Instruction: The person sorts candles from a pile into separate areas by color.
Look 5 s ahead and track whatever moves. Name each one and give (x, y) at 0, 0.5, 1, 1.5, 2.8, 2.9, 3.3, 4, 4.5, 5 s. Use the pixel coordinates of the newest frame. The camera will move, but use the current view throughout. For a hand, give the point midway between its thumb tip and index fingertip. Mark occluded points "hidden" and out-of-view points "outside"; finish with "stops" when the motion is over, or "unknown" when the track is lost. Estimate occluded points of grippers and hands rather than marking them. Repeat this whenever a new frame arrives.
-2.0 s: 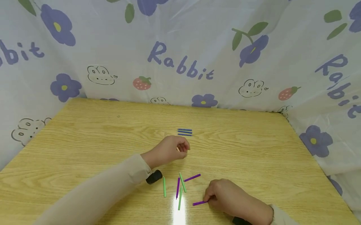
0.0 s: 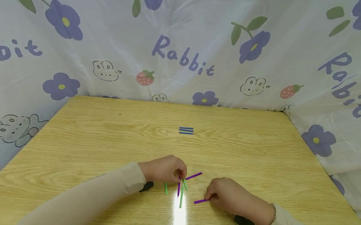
purple candle: (201, 201) (201, 201) (202, 202) (203, 200) (204, 172) (203, 168) (197, 154) (178, 138) (169, 136) (160, 135)
right hand: (203, 198) (203, 199) (203, 199) (203, 198) (204, 173) (204, 169) (197, 154) (178, 139) (169, 135) (159, 135)

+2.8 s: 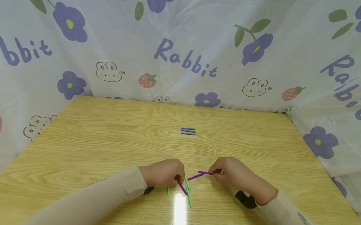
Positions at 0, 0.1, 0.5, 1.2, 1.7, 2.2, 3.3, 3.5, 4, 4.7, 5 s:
purple candle: (206, 173) (205, 169) (199, 154) (180, 139) (171, 136) (162, 136) (153, 141) stops
right hand: (206, 173) (206, 169) (199, 155) (180, 139) (171, 136) (161, 136) (153, 140) stops

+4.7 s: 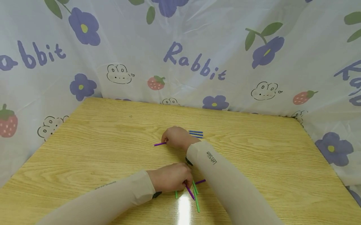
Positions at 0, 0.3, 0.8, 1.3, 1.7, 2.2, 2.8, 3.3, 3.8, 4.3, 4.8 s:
purple candle: (190, 191) (189, 191) (189, 190) (190, 190) (189, 190) (189, 190) (189, 190) (189, 190) (189, 189) (191, 186) (188, 172)
left hand: (181, 185) (180, 185) (180, 185) (180, 184) (180, 185) (180, 184) (180, 184) (180, 184) (181, 183) (182, 180) (179, 169)
right hand: (161, 142) (161, 140) (167, 138) (178, 143) (185, 152) (192, 162) (199, 172) (203, 176) stops

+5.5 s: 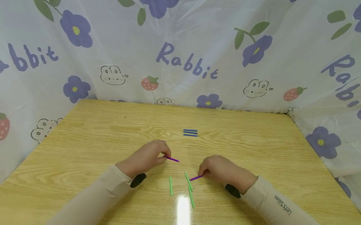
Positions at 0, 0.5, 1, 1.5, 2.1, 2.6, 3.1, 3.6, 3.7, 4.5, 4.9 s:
purple candle: (171, 159) (162, 151) (155, 144) (151, 139) (152, 139) (153, 139) (154, 139) stops
left hand: (163, 158) (154, 150) (149, 144) (145, 140) (145, 139) (147, 140) stops

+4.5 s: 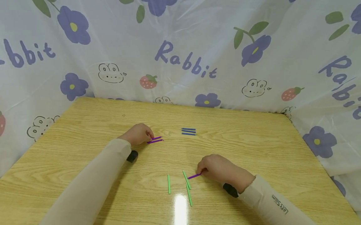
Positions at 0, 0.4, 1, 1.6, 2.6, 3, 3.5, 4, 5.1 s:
purple candle: (196, 176) (195, 176) (196, 176) (195, 176) (196, 176) (196, 176) (196, 176) (195, 176) (195, 168)
left hand: (148, 139) (148, 139) (146, 136) (153, 139) (164, 159) (167, 168) (164, 175) (163, 177) (163, 179)

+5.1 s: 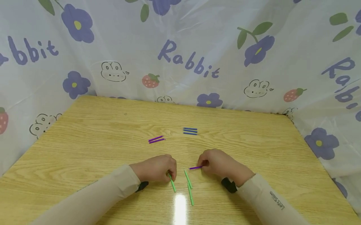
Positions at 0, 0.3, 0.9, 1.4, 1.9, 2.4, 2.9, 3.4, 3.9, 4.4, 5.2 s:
purple candle: (197, 167) (194, 161) (182, 150) (171, 146) (164, 146) (159, 146) stops
right hand: (196, 167) (193, 161) (181, 149) (171, 146) (164, 145) (160, 144) (159, 142) (158, 142) (159, 142) (161, 140) (176, 141)

